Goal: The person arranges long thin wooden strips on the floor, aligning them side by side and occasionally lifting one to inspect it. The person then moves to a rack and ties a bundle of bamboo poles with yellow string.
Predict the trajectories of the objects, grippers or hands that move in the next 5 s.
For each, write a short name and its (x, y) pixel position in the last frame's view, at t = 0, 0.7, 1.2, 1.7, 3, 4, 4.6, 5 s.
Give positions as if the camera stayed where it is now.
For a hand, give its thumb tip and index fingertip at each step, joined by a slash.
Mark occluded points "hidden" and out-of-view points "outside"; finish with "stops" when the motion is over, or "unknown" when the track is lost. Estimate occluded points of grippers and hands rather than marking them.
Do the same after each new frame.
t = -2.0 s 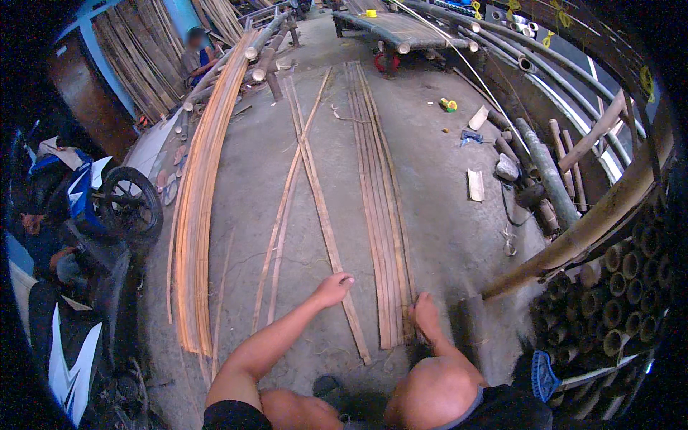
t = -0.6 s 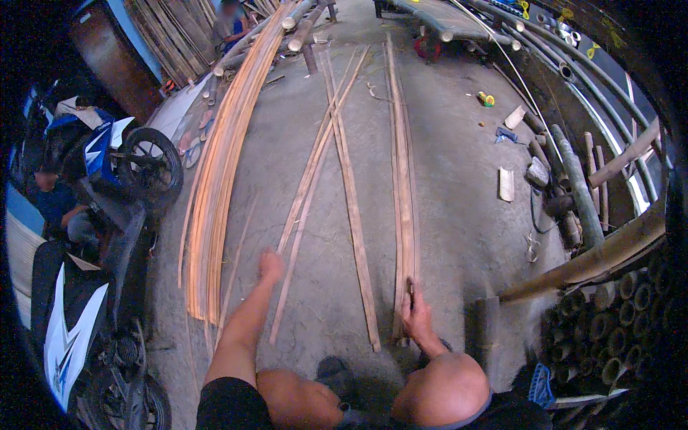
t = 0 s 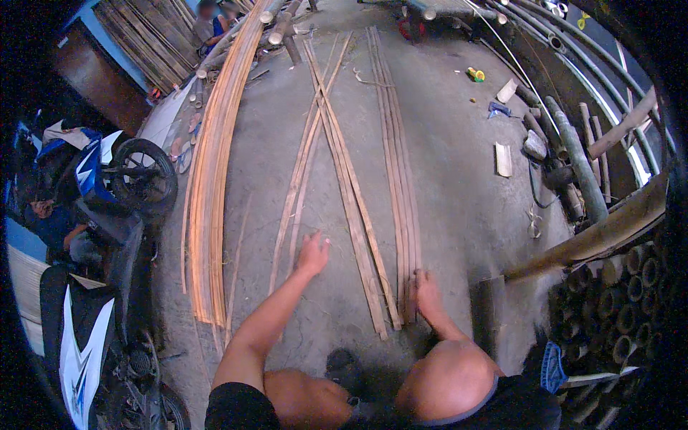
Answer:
long thin bamboo strip: (392, 181) (374, 171) (303, 161) (290, 171) (285, 180) hidden hidden hidden
long thin bamboo strip: (399, 181) (399, 181) (399, 181) (378, 175) (347, 190) stops
long thin bamboo strip: (404, 181) (404, 181) (404, 181) (404, 181) (382, 178) (299, 174) (296, 142) (296, 142)
long thin bamboo strip: (410, 181) (410, 181) (410, 181) (410, 181) (410, 181) (392, 174) (427, 78) hidden
left hand: (328, 242)/(318, 230) (375, 228)/(378, 223) (277, 246)/(277, 241) (287, 249)/(277, 240) (336, 241)/(330, 232) (276, 251)/(271, 245) (277, 382)/(276, 380) (163, 307)/(169, 311)
right hand: (410, 285)/(417, 273) (385, 289)/(392, 271) (413, 285)/(423, 280) (397, 287)/(403, 267) (403, 274)/(410, 263) (414, 274)/(417, 270) (465, 265)/(467, 265) (594, 38)/(591, 72)

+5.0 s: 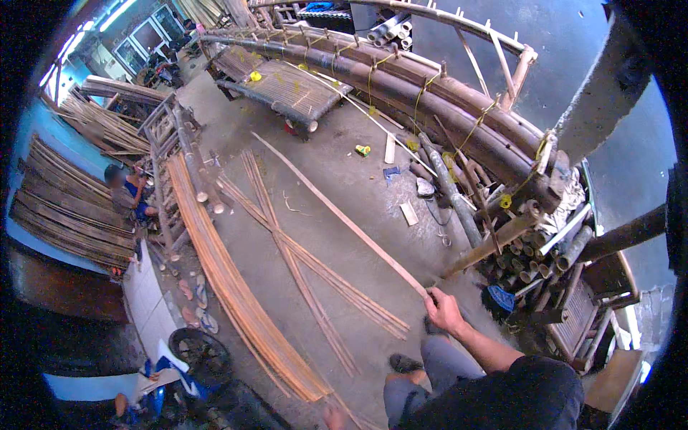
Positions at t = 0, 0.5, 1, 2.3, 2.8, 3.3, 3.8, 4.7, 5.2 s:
long thin bamboo strip: (349, 223) (327, 113) (372, 67) (396, 112) (388, 122) stops
yellow string: (473, 129) (473, 129) hidden (484, 136) (486, 109) (481, 127) (484, 130) (515, 100) (515, 100)
yellow string: (534, 167) (534, 167) (534, 167) (534, 167) (534, 167) (534, 167) (534, 167) (535, 156) (546, 149)
left hand: (331, 396)/(333, 395) (308, 333)/(306, 332) (322, 214)/(318, 213) (479, 121)/(480, 122) (483, 126)/(482, 123) (487, 122)/(483, 125) (508, 119)/(504, 117) (531, 174)/(528, 177) (554, 135)/(551, 140)
right hand: (427, 298)/(429, 295) (444, 216)/(443, 209) (463, 87)/(465, 87) (450, 140)/(449, 147) (474, 86)/(470, 89) (452, 118)/(453, 131) (477, 163)/(475, 167) (542, 137)/(543, 146) (501, 177)/(497, 193)

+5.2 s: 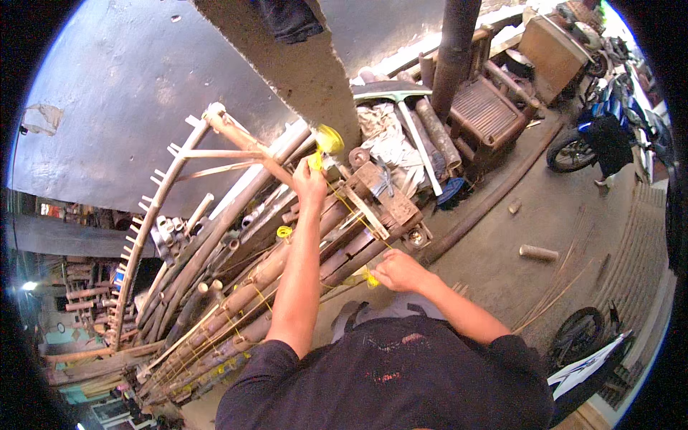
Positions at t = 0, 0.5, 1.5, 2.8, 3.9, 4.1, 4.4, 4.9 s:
yellow string: (261, 298) (261, 298) (261, 298) (261, 298) (265, 310) (268, 306) (236, 307) (268, 310)
left hand: (321, 166)/(324, 169) (303, 342)/(300, 342) (318, 403)/(324, 399) (319, 372)/(321, 372) (267, 308)/(262, 300) (272, 298)/(268, 293) (272, 295)/(273, 292) (257, 281)/(266, 283)
right hand: (371, 277)/(383, 278) (436, 345)/(433, 337) (404, 369)/(400, 351) (342, 367)/(344, 361) (290, 315)/(287, 319) (300, 297)/(292, 298) (232, 283)/(244, 278) (288, 339)/(302, 340)

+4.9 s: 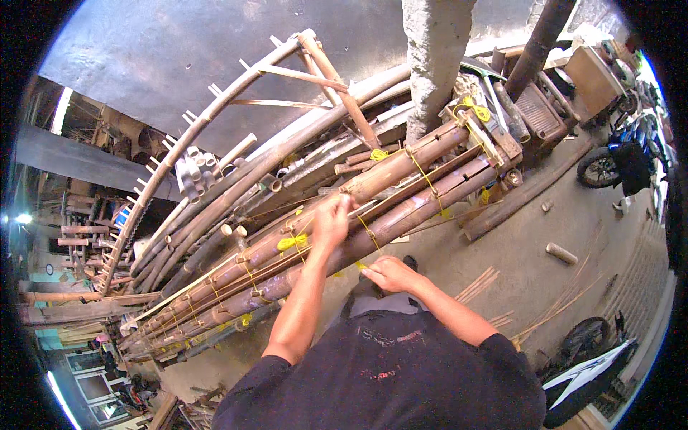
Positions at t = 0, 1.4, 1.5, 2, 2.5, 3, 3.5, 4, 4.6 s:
yellow string: (363, 227) (358, 212) stops
yellow string: (216, 293) (216, 293) (216, 293) (216, 293) (216, 293) (216, 298) (216, 301) (197, 299) (218, 294)
left hand: (347, 196)/(352, 203) (296, 240)/(300, 239) (283, 216)/(291, 216) (257, 255)/(257, 249) (263, 270)/(266, 267) (231, 228)/(237, 229) (226, 284)/(226, 278) (226, 285)/(228, 278) (214, 247)/(218, 245)
right hand: (365, 275)/(377, 281) (304, 301)/(317, 304) (304, 302)/(318, 307) (277, 307)/(275, 305) (230, 248)/(246, 247) (268, 324)/(280, 325) (234, 318)/(233, 316) (196, 275)/(206, 277) (234, 330)/(243, 328)

